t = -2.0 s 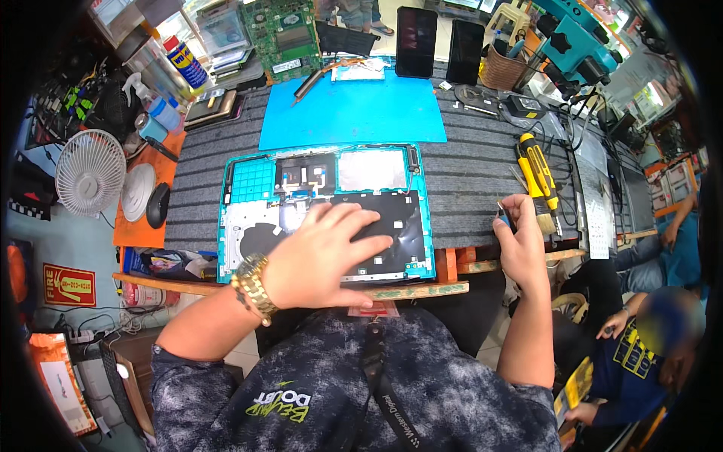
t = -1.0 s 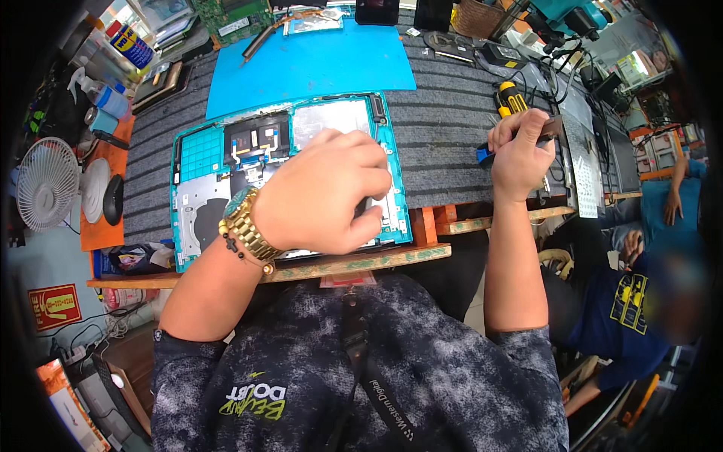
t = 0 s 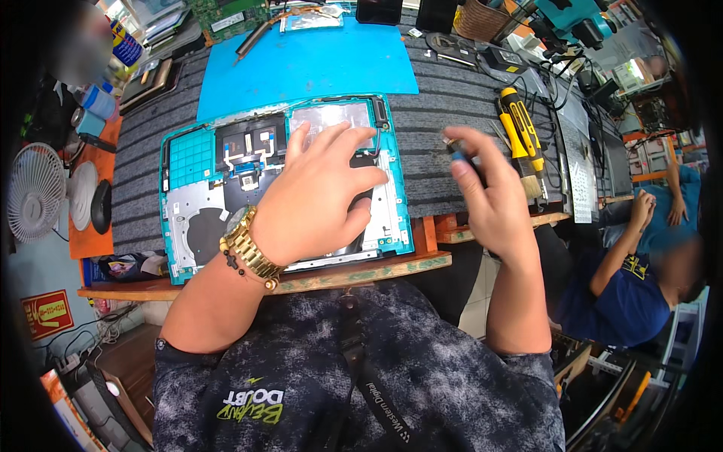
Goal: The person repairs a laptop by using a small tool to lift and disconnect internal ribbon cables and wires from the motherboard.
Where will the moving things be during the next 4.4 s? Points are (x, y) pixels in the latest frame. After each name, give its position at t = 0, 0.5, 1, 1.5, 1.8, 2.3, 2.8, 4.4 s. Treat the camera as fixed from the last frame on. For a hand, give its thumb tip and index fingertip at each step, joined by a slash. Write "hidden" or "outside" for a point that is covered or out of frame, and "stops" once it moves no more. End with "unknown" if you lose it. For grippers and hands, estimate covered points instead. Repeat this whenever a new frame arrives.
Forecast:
blue and black utility knife: (469, 164) (423, 184) (415, 180) (410, 178) (409, 180) stops
black insulating sheet: (350, 219) (345, 226) (333, 223) (337, 228) (339, 230) stops
left hand: (361, 201)/(378, 174) (372, 178)/(370, 155) (370, 171)/(364, 97) (374, 173)/(363, 101) (374, 173)/(362, 100) (375, 179)/(363, 102) (382, 186)/(364, 106) (385, 187)/(364, 106)
right hand: (453, 163)/(450, 136) (419, 190)/(409, 165) (417, 185)/(408, 164) (417, 190)/(408, 170) (416, 189)/(407, 169) (416, 190)/(408, 168) (416, 188)/(409, 169) (408, 188)/(404, 169)

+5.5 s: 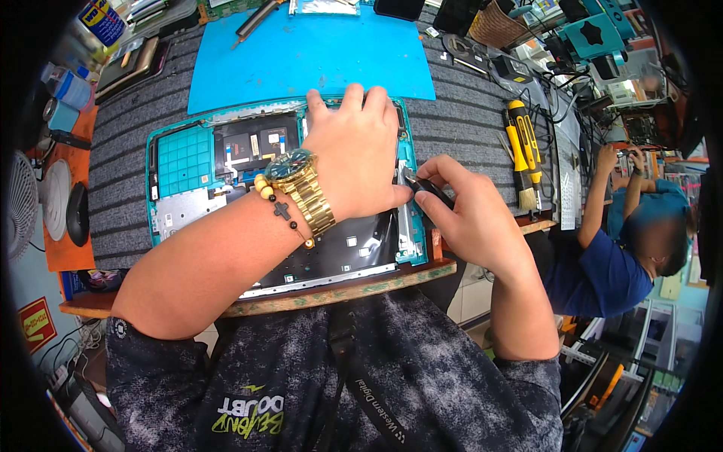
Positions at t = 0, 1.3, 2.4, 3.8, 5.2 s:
blue and black utility knife: (435, 192) (441, 174) (461, 142) (461, 134) (459, 162)
black insulating sheet: (350, 234) (350, 236) (351, 238) (351, 243) (355, 220)
left hand: (394, 189)/(377, 106) (392, 190)/(376, 107) (393, 191)/(376, 106) (395, 189)/(377, 148) (358, 176)/(360, 159)
right hand: (422, 195)/(427, 185) (432, 178)/(419, 162) (453, 145)/(429, 119) (420, 106)/(428, 109) (429, 124)/(422, 127)

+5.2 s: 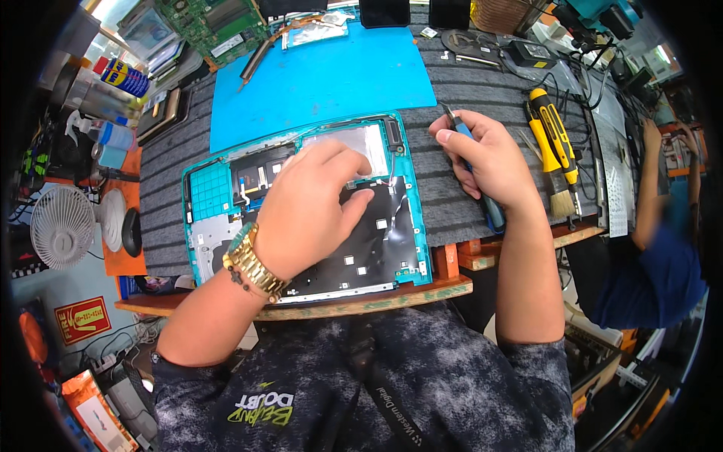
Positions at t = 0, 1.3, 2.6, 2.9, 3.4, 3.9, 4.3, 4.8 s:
blue and black utility knife: (474, 169) (475, 169) (432, 190) (425, 188) (428, 184) (432, 180) stops
left hand: (363, 195)/(360, 178) (366, 146)/(366, 141) (351, 205)/(356, 184) (346, 236)/(350, 189) (342, 242)/(346, 181) (345, 247)/(348, 184) stops
right hand: (435, 132)/(432, 136) (436, 133)/(433, 136) (412, 204)/(415, 179) (402, 198)/(416, 181) (410, 203)/(418, 173) (410, 203)/(419, 175) (410, 206)/(417, 174) (419, 191)/(418, 170)

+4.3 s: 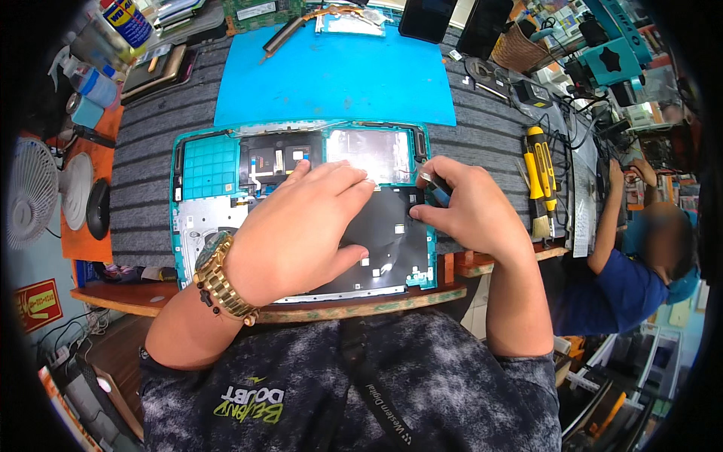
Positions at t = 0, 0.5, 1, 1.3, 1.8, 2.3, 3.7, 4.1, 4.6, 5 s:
blue and black utility knife: (437, 190) (437, 187) (437, 183) (431, 192) (426, 209) (425, 203) (427, 202) (429, 203) (428, 212) (428, 225)
left hand: (352, 252)/(367, 183) (354, 248)/(366, 185) (355, 250)/(367, 184) (353, 249)/(367, 184) (349, 253)/(374, 201) (351, 252)/(377, 199) (349, 251)/(379, 206) (352, 246)/(381, 196) (359, 241)/(388, 197) (357, 236)/(386, 195)
right hand: (415, 213)/(425, 185) (426, 201)/(425, 181) (428, 193)/(426, 179) (418, 198)/(422, 181) (412, 213)/(412, 189) (411, 209)/(413, 187) (409, 207)/(408, 184) (417, 208)/(413, 192) (417, 219)/(410, 196) (421, 228)/(410, 207)

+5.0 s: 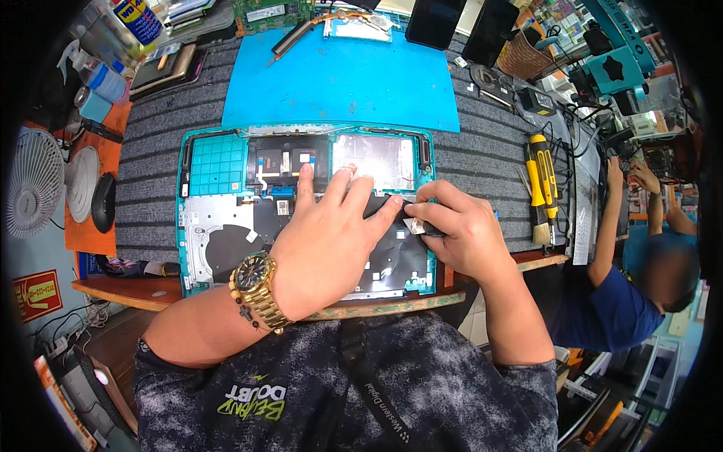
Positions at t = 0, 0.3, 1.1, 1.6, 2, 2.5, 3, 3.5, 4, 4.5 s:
blue and black utility knife: (429, 229) (428, 232) (458, 233) (460, 217) (442, 226) (441, 228) (444, 224) (443, 225) (437, 221) (477, 175)
left hand: (360, 238)/(389, 199) (370, 240)/(389, 203) (382, 240)/(404, 202) (379, 241)/(408, 206) (383, 243)/(408, 206) (381, 245)/(408, 207) (383, 244)/(409, 207) (383, 249)/(408, 211) (383, 247)/(406, 208) (380, 243)/(406, 207)
right hand: (422, 232)/(412, 212) (424, 238)/(410, 213) (438, 235)/(434, 205) (448, 222)/(445, 199) (444, 229)/(428, 208) (442, 229)/(428, 208) (442, 227)/(427, 208) (441, 225)/(429, 208) (432, 222)/(425, 204) (448, 199)/(428, 190)

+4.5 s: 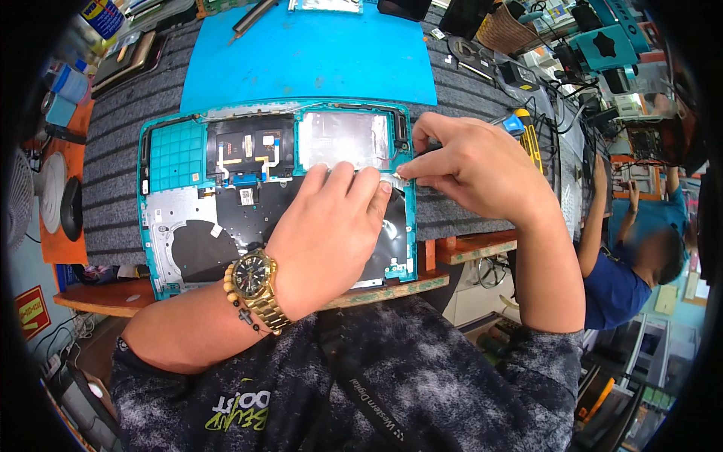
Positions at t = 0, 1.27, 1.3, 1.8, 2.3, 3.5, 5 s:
blue and black utility knife: (458, 150) (433, 206) (433, 206) (455, 152) (448, 191) (450, 187) (443, 195)
right hand: (427, 176)/(405, 167) (412, 198)/(403, 179) (411, 198)/(403, 179) (424, 184)/(407, 171) (419, 195)/(407, 177) (415, 189)/(408, 178) (416, 195)/(405, 177)

